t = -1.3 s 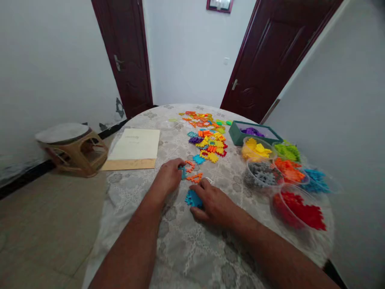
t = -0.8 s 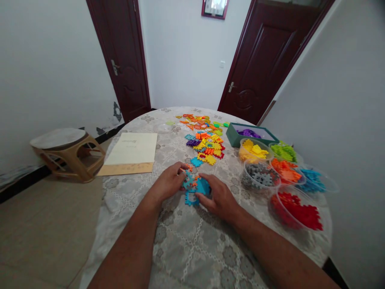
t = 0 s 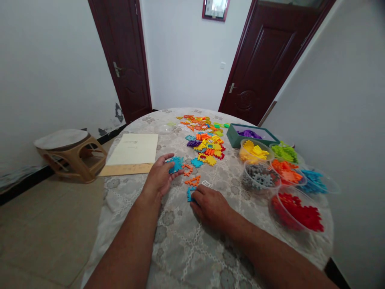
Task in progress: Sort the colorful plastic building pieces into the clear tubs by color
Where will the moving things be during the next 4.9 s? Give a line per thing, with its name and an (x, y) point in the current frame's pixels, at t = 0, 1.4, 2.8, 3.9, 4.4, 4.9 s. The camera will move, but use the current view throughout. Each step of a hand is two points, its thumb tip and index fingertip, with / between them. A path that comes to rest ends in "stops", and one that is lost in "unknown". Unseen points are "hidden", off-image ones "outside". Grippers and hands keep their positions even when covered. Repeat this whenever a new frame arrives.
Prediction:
stack of blue plastic pieces: (176, 165) (176, 165) (207, 165) (315, 180) hidden hidden
orange square frame piece: (188, 169) (188, 169) (188, 169) (188, 169) (190, 172) (192, 178)
left hand: (177, 163)/(175, 155) (175, 163)/(172, 157) (199, 168)/(196, 156) (180, 160)/(178, 157) (192, 184)/(192, 172) (192, 186)/(192, 176)
right hand: (193, 204)/(193, 204) (201, 168)/(199, 169) (211, 167)/(212, 158) (326, 166)/(334, 171) (220, 187)/(215, 179) (209, 189)/(209, 186)

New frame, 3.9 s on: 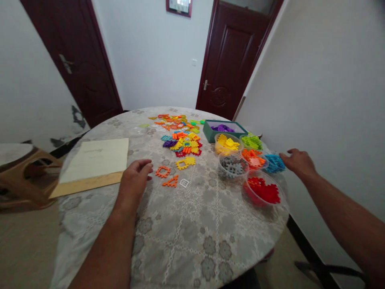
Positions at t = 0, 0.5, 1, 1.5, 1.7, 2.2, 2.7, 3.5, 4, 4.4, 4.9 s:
small white square frame: (184, 183) (184, 183) (187, 185) (187, 169) hidden hidden hidden hidden hidden hidden hidden
orange square frame piece: (163, 172) (167, 175) (170, 180) (171, 181) (171, 182) (170, 180) (167, 177) (162, 174) (166, 176) (164, 172) (171, 173)
orange triangle piece: (171, 182) (173, 183) (177, 184) (177, 183) (176, 183) (173, 183) (172, 184) (173, 183) (174, 179) (166, 176) (172, 177)
left hand: (152, 164)/(151, 161) (170, 186)/(169, 174) (170, 189)/(169, 178) (171, 188)/(170, 182) (172, 188)/(169, 184) (170, 188)/(167, 184) (164, 180)/(168, 166) (165, 173)/(164, 165) (176, 176)/(173, 169) (164, 171)/(162, 163) (173, 176)/(171, 162)
right hand: (280, 150)/(285, 153) (196, 184)/(191, 177) (187, 188)/(187, 185) (186, 174)/(183, 174) (185, 163)/(186, 147) (179, 184)/(175, 179) (177, 185)/(176, 183) (178, 188)/(175, 181) (169, 186)/(169, 175) (190, 166)/(185, 162) (175, 175)/(173, 167)

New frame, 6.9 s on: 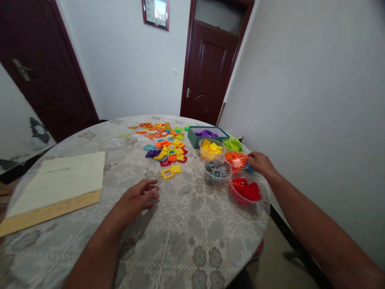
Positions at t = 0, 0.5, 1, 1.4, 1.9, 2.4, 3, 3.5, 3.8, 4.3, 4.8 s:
yellow frame and gear pieces: (171, 172) (171, 172) (172, 174) (166, 176) (157, 184) (160, 178) (208, 150) hidden hidden hidden hidden
pile of mixed colorful pieces: (167, 153) (167, 153) (167, 153) (167, 153) (167, 153) (167, 153) (167, 153) (167, 153) (167, 156) (161, 161) (161, 182)
left hand: (161, 188)/(158, 183) (157, 189)/(157, 184) (155, 190)/(158, 184) (156, 190)/(157, 184) (153, 185)/(149, 178) (150, 182)/(149, 178) (151, 185)/(152, 182) (150, 188)/(152, 184) (151, 191)/(155, 186) (149, 192)/(154, 186) (144, 193)/(143, 183)
right hand: (249, 158)/(247, 158) (192, 173)/(185, 166) (178, 175)/(179, 166) (168, 180)/(165, 173) (156, 192)/(155, 181) (158, 185)/(158, 174) (211, 143)/(216, 140) (165, 139)/(170, 136) (160, 142)/(167, 143) (160, 151)/(164, 148) (155, 165)/(161, 164)

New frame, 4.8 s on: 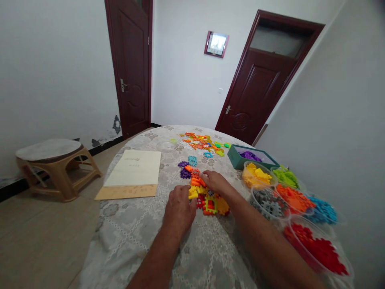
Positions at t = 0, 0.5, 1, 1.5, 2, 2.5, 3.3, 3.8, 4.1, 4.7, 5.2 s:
pile of mixed colorful pieces: (205, 193) (206, 196) (206, 196) (206, 196) (201, 194) (209, 208) (211, 197) (217, 199) stops
blue square frame piece: (208, 155) (207, 162) (207, 170) (204, 185) (204, 185) hidden hidden hidden hidden hidden hidden
light blue window piece: (192, 161) (192, 161) (192, 161) (192, 161) (184, 164) (191, 182) hidden hidden hidden hidden hidden
yellow piece with white window: hidden (211, 197) (211, 197) (211, 197) (211, 197) (211, 197) (211, 197) (229, 201) (230, 202) (205, 191) (204, 195)
yellow gear piece: (222, 206) (222, 216) (222, 216) (222, 216) (222, 216) (222, 216) (223, 213) (230, 217) (230, 217) (228, 217) (226, 217)
lime green square frame piece: (210, 206) (208, 222) stops
left hand: (192, 199)/(191, 188) (193, 203)/(193, 193) (195, 203)/(194, 195) (197, 205)/(194, 194) (206, 218)/(193, 189) (206, 222)/(193, 187) (206, 223)/(201, 193) (209, 212)/(210, 198) (210, 206)/(212, 191) (209, 194)/(205, 194) (208, 198)/(206, 188)

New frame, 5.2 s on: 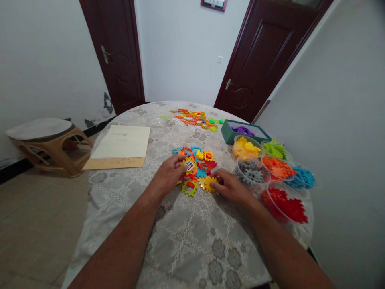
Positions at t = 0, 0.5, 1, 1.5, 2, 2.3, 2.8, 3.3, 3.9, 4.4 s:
yellow piece with white window: (189, 165) (190, 166) (192, 169) (201, 175) (209, 179) (246, 145) hidden hidden hidden hidden
yellow gear piece: (208, 184) (208, 182) (209, 177) (207, 176) (211, 178) (246, 143) (246, 147) hidden hidden hidden
lime green square frame piece: (189, 188) (189, 188) (189, 188) (189, 188) (189, 188) (189, 188) (189, 188) (189, 188) (192, 185) (253, 155)
yellow ribbed piece: hidden hidden hidden hidden hidden (174, 179) (174, 179) (174, 179) (177, 176) (180, 173)
left hand: (190, 167)/(190, 159) (191, 167)/(190, 159) (194, 172)/(196, 161) (196, 182)/(207, 173) (199, 176)/(200, 171) (185, 159)/(184, 158) (179, 156)/(179, 154) (171, 157)/(174, 155) (177, 182)/(179, 171) (183, 176)/(179, 167)
right hand: (213, 184)/(210, 180) (209, 186)/(206, 175) (212, 172)/(212, 185) (208, 175)/(206, 177) (208, 183)/(211, 181) (251, 150)/(249, 147) (258, 139)/(256, 138) (191, 189)/(192, 183) (193, 183)/(196, 183) (259, 158)/(258, 157)

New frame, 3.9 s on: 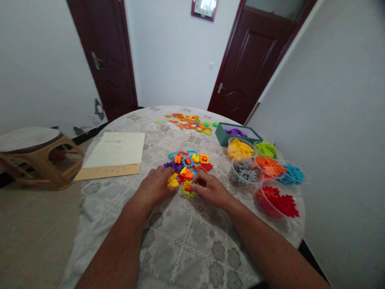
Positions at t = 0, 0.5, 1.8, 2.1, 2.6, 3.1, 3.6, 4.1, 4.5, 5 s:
lime green square frame piece: (189, 189) (246, 156) hidden hidden hidden hidden hidden hidden hidden hidden
yellow ribbed piece: (173, 181) (176, 178) (173, 173) (179, 172) (191, 177) (197, 175) (239, 147) hidden hidden hidden
left hand: (174, 188)/(175, 176) (180, 181)/(175, 172) (177, 181)/(175, 163) (178, 180)/(181, 162) (193, 178)/(193, 178) (195, 178)/(195, 180) (174, 169)/(175, 170) (179, 187)/(180, 178) stops
right hand: (189, 188)/(193, 187) (251, 159)/(250, 158) (221, 187)/(214, 182) (190, 183)/(186, 170) (195, 185)/(193, 173) (200, 178)/(200, 175) (244, 145)/(242, 140) (224, 154)/(219, 149) (186, 183)/(183, 174) (190, 182)/(188, 183)

